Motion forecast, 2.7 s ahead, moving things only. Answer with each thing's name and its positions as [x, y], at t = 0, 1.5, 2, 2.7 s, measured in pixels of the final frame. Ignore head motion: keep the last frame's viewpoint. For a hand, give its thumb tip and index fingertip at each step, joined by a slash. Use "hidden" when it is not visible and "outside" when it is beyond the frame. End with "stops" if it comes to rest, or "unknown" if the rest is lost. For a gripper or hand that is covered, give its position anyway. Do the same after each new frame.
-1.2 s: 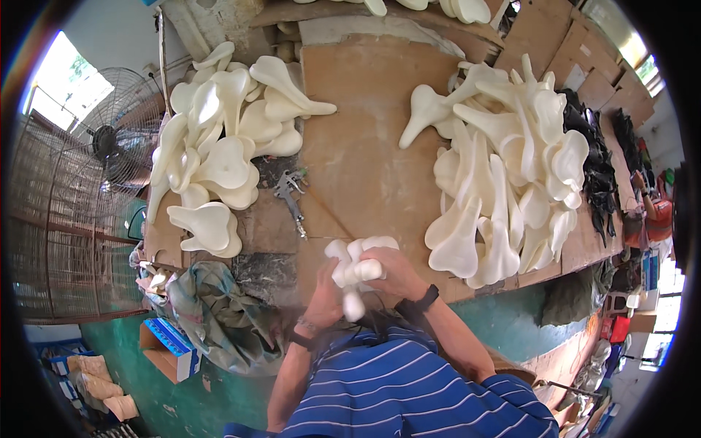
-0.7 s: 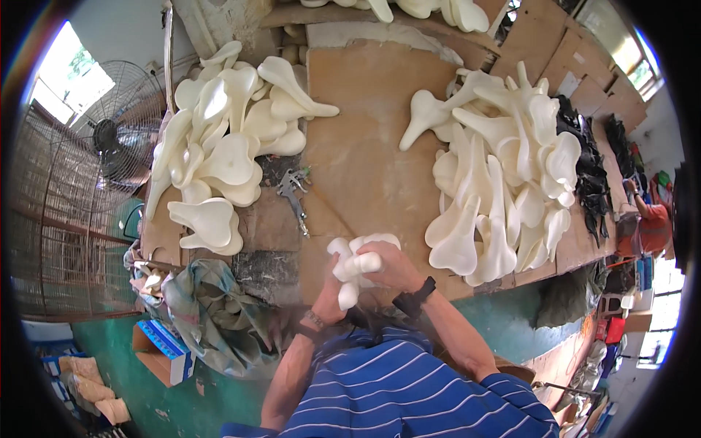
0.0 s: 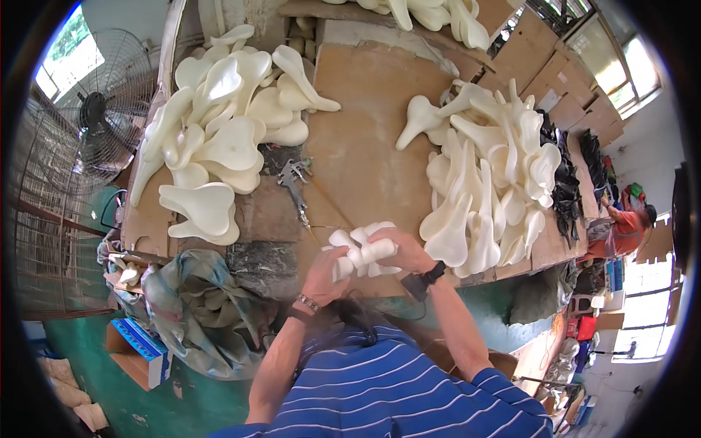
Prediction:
stack of white foam bicycle saddle pads: [363, 251] [369, 216] [308, 256] [289, 269]
left hand: [349, 280]/[346, 250] [362, 259]/[346, 239] [258, 281]/[266, 258] [264, 277]/[254, 265]
right hand: [377, 265]/[370, 242] [362, 250]/[381, 201] [339, 299]/[310, 264] [334, 255]/[326, 211]

